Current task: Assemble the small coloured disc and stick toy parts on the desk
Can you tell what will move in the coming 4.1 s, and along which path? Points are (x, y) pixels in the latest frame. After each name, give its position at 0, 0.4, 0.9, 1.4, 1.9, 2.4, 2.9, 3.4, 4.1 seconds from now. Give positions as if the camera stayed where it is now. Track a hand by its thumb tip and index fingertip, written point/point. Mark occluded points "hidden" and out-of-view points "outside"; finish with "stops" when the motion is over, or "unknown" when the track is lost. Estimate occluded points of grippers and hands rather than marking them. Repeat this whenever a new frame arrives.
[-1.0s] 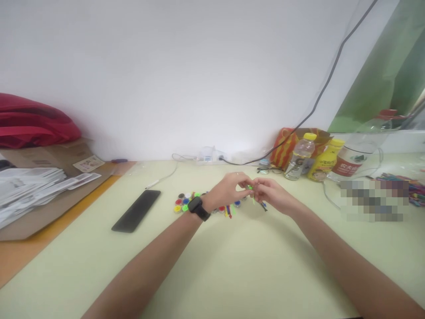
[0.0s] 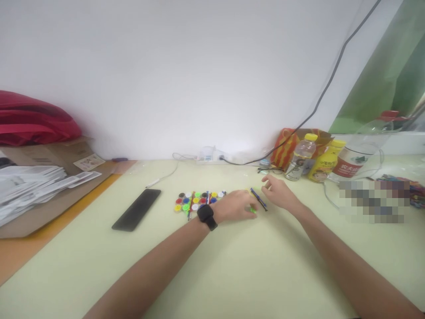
green plastic disc: (253, 209) (244, 202) stops
red plastic disc: hidden hidden (256, 183) (255, 188) (253, 210) (244, 212) (241, 210) (237, 208) (237, 208)
red plastic stick: hidden hidden (255, 186) (254, 192) (273, 195) (268, 201) (268, 201) (268, 201) hidden
white plastic disc: hidden hidden hidden hidden hidden hidden hidden (253, 183) (254, 211)
left hand: (256, 216)/(256, 213) (249, 207)/(249, 200) (255, 194)/(257, 184) (253, 196)/(257, 194) (255, 215)/(257, 214) (244, 217)/(245, 219) (242, 209)/(246, 204) (253, 191)/(258, 189) (253, 214)/(254, 213)
right hand: (264, 189)/(263, 184) (274, 190)/(275, 189) (256, 182)/(257, 187) (255, 194)/(254, 192) (266, 187)/(264, 184) (285, 202)/(288, 199) (277, 190)/(279, 190) (250, 186)/(249, 186) (254, 196)/(249, 189)

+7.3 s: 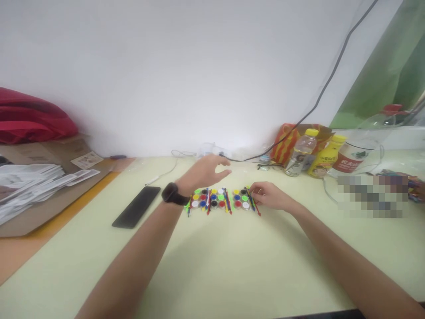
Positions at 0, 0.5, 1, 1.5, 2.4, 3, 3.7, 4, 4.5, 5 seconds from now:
left hand: (231, 172)/(231, 168) (190, 189)/(193, 183) (201, 201)/(206, 185) (210, 202)/(214, 189) (198, 188)/(204, 183) (178, 171)/(191, 178) (191, 187)/(193, 189) (192, 188)/(195, 190) (176, 171)/(188, 174) (166, 169)/(183, 173)
right hand: (253, 196)/(250, 196) (247, 196)/(245, 197) (233, 204)/(229, 190) (235, 204)/(230, 190) (232, 212)/(222, 196) (250, 186)/(245, 180) (245, 194)/(241, 192) (244, 195)/(240, 191) (272, 172)/(257, 176) (269, 172)/(252, 177)

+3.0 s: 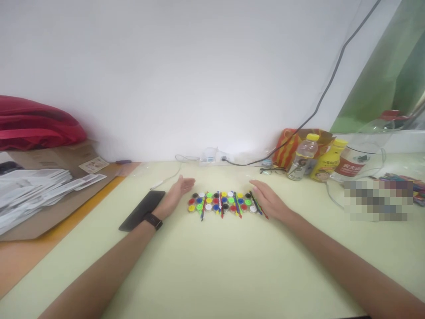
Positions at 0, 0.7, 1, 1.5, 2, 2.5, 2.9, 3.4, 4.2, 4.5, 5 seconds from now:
white plastic disc: (252, 209) (252, 209) (252, 209) (252, 209) (252, 209) (252, 209) (251, 209) (237, 224) (235, 235) stops
left hand: (184, 175)/(196, 181) (196, 190)/(199, 192) (198, 191)/(200, 193) (182, 175)/(194, 177) (172, 172)/(188, 176) (185, 172)/(185, 178) (213, 204)/(210, 217) (234, 237)/(239, 221) (234, 237)/(239, 233) (234, 240)/(236, 236) (235, 239)/(230, 232)
right hand: (255, 190)/(249, 183) (249, 197)/(245, 195) (249, 198)/(245, 195) (276, 175)/(261, 179) (274, 176)/(256, 181) (257, 197)/(256, 202) (255, 208)/(256, 214) (244, 217)/(241, 218) (258, 202)/(256, 206) (258, 199)/(256, 202) (252, 208)/(252, 212)

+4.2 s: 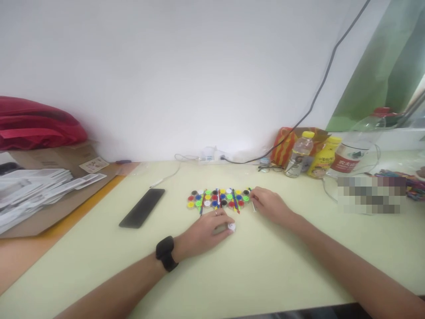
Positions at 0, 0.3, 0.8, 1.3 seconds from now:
white plastic stick: (253, 205) (250, 199) (245, 199) (222, 223)
left hand: (231, 231)/(236, 227) (232, 234)/(233, 230) (232, 233)/(228, 227) (226, 224)/(229, 227)
right hand: (255, 198)/(254, 202) (254, 195)/(252, 198) (248, 202)/(249, 207) (230, 223)/(229, 222)

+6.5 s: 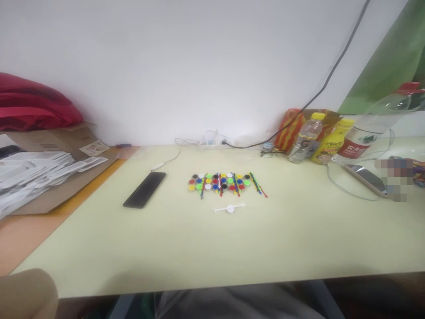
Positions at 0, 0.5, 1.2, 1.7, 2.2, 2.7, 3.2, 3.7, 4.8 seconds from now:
white plastic disc: (230, 209) (230, 209) (230, 209) (229, 204) (227, 194) (229, 198) (228, 198) (228, 200) (262, 177)
white plastic stick: (230, 208) (230, 208) (228, 208) (227, 202) (228, 192) (231, 203) (230, 196) (228, 199) (259, 173)

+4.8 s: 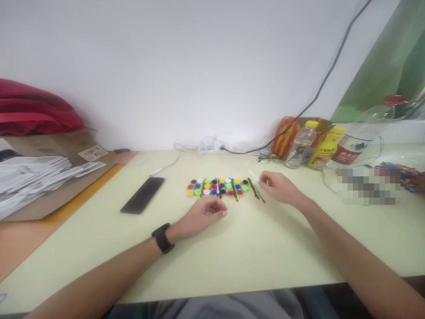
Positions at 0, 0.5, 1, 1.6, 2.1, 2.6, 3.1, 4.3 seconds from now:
red plastic disc: (240, 192) (240, 192) (240, 192) (240, 192) (240, 192) (240, 192) (243, 194) (228, 215)
red plastic stick: (260, 196) (260, 196) (261, 196) (260, 196) (259, 185) (250, 185) hidden hidden
white plastic stick: (257, 179) (268, 181) hidden hidden hidden hidden (268, 181) (268, 181)
left hand: (227, 213)/(226, 213) (228, 218)/(227, 218) (228, 219)/(228, 220) (228, 220)/(228, 220) (228, 219)/(227, 220) (228, 219)/(227, 220) (228, 218)/(227, 218) (229, 221)/(228, 208)
right hand: (261, 185)/(263, 187) (272, 183)/(274, 184) (266, 195)/(264, 198) (266, 195)/(263, 197) (265, 192)/(266, 192) (255, 189)/(247, 187) (249, 195)/(243, 196) (232, 221)/(230, 217)

